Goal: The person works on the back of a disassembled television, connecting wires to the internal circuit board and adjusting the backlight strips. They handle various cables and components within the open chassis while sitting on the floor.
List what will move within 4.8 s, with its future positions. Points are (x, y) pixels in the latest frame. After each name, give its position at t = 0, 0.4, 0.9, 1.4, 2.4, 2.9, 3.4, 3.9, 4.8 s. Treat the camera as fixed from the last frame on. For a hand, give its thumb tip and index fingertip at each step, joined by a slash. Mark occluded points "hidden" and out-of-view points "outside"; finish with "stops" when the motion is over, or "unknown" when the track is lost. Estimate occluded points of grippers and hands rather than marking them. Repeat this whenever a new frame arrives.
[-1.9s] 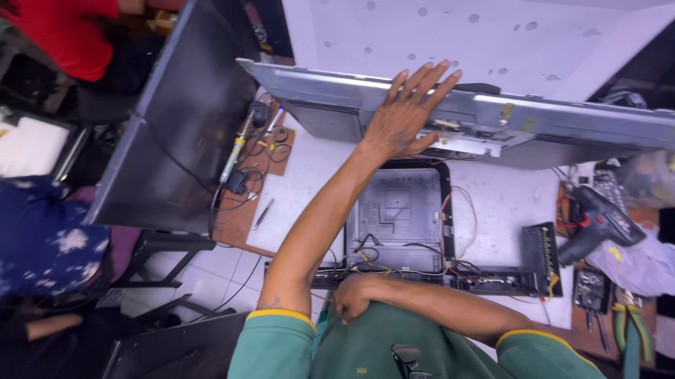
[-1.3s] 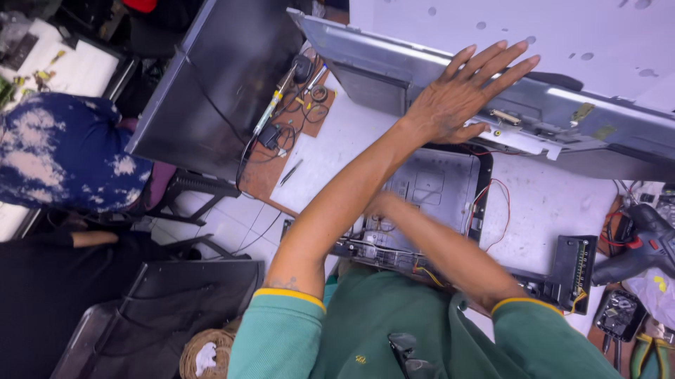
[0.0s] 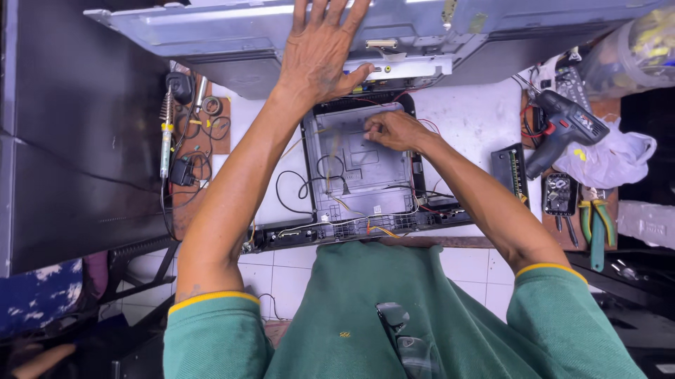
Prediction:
television panel with metal back: (385, 47) (375, 51) (373, 36) (377, 39) (391, 40) (384, 44) (409, 25) (423, 43) (433, 67)
orange wire with red connector: (388, 233) (388, 233) (388, 233) (437, 240) (462, 227) (463, 182) (460, 214) (458, 241) (458, 241)
left hand: (371, 64)/outside (411, 64)/outside (409, 41)/outside (417, 43)/outside (430, 41)/outside (413, 44)/outside (427, 36)/outside (439, 39)/outside (445, 63)/outside
right hand: (365, 137)/(367, 132) (436, 201)/(428, 203) (409, 243)/(411, 216) (441, 235)/(450, 226) (463, 226)/(456, 226) (535, 186)/(509, 170) (387, 170)/(378, 151) (384, 165)/(384, 171) (407, 157)/(402, 151)

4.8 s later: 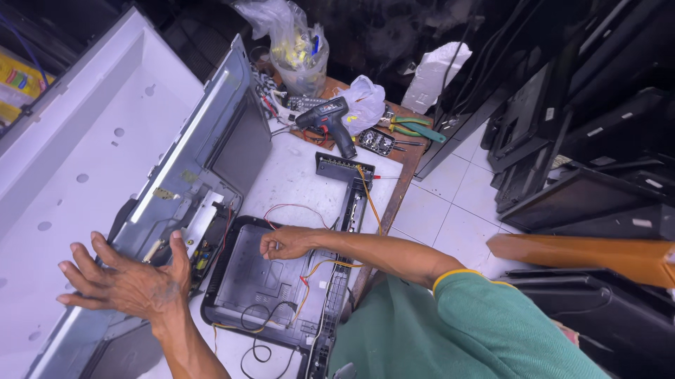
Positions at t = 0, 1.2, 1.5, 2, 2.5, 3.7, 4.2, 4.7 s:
television panel with metal back: (179, 234) (138, 240) (130, 249) (131, 256) (134, 252) (120, 249) stops
orange wire with red connector: (378, 226) (378, 226) (378, 226) (370, 264) (337, 257) (289, 218) (286, 218) (280, 217)
thin tan wire with connector: (282, 320) (282, 320) (282, 320) (282, 320) (282, 320) (183, 359) (182, 364) (170, 326)
left hand: (176, 229)/(93, 232) (142, 239)/(58, 233) (114, 241)/(50, 233) (151, 279)/(56, 238) (153, 277)/(58, 239) (141, 272)/(33, 230) (137, 273)/(25, 229) (138, 274)/(24, 231)
right hand: (268, 257)/(264, 256) (292, 305)/(286, 296) (291, 296)/(288, 290) (302, 298)/(299, 281) (255, 270)/(257, 272) (168, 242)/(171, 233) (164, 246)/(167, 232) (164, 255)/(157, 246)

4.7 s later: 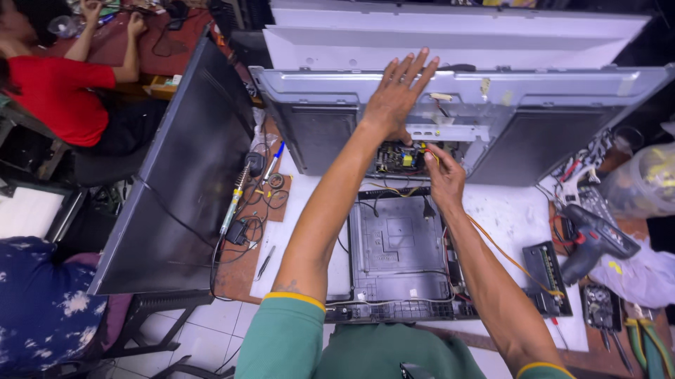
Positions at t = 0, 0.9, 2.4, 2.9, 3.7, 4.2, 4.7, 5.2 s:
right hand: (428, 155)/(429, 146) (433, 151)/(441, 149) (437, 145)/(441, 145) (437, 145)/(441, 145) (434, 142)/(439, 143) (435, 141)/(439, 144) (428, 139)/(438, 141) (438, 141)/(440, 142)

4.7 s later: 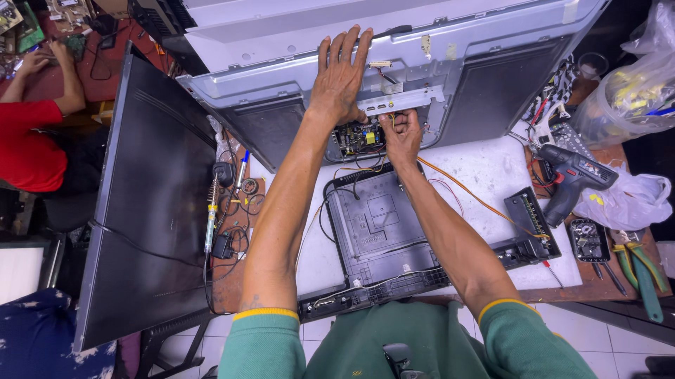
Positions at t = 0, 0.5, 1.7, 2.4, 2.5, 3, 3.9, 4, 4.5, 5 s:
television panel with metal back: (380, 94) (382, 95) (382, 109) (383, 106) (382, 107) (381, 107) (382, 106) (382, 105) stops
black power cord with plug: (345, 188) (345, 188) (345, 188) (347, 210) (347, 215) (369, 219) (379, 221) (381, 219) (388, 221) (368, 246)
thin tan wire with connector: (344, 169) (347, 170) (352, 175) (371, 204) (369, 210) (384, 224) (395, 249) (397, 249) (408, 253) (393, 275)
left hand: (363, 120)/(368, 31) (361, 114)/(368, 34) (368, 132)/(370, 46) (368, 132)/(371, 47) (365, 131)/(370, 46) (366, 132)/(370, 46) stops
right hand: (382, 114)/(393, 114) (392, 115)/(396, 115) (369, 176)/(394, 161) (362, 215)/(394, 186) (370, 222)/(396, 189) (407, 221)/(408, 207) (408, 216)/(404, 199) (405, 218)/(409, 205) (414, 231)/(410, 215) (400, 234)/(390, 243)

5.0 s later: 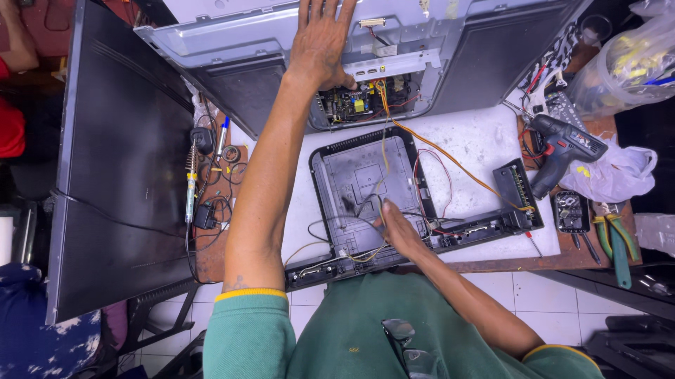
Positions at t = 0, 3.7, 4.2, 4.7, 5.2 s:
television panel with metal back: (372, 58) hidden hidden (374, 57) (379, 72)
orange wire with red connector: (448, 157) (448, 157) (487, 105) (463, 160) (463, 160)
black power cord with plug: (353, 217) (408, 186) (486, 198) (392, 216) (366, 184)
thin tan wire with connector: (378, 247) (315, 229) stops
right hand: (386, 205)/(376, 214) (431, 156)/(451, 168) (426, 260)/(454, 216) (430, 202)/(409, 215) (449, 250)/(458, 195)

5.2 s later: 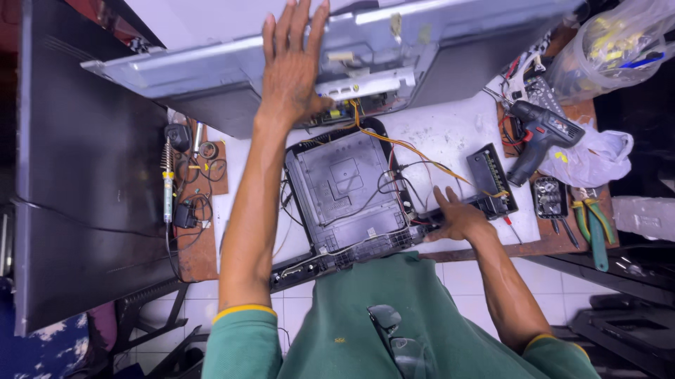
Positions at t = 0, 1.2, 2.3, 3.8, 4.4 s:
television panel with metal back: (343, 65) (336, 51) (334, 37) (336, 40) (336, 43)
left hand: (334, 103)/(321, 6) (334, 77)/outside (331, 63)/outside (332, 66)/outside (330, 65)/outside
right hand: (426, 243)/(436, 187) (369, 113)/(366, 102) (360, 83)/(358, 80) (357, 70)/(359, 67) (352, 90)/(359, 68)

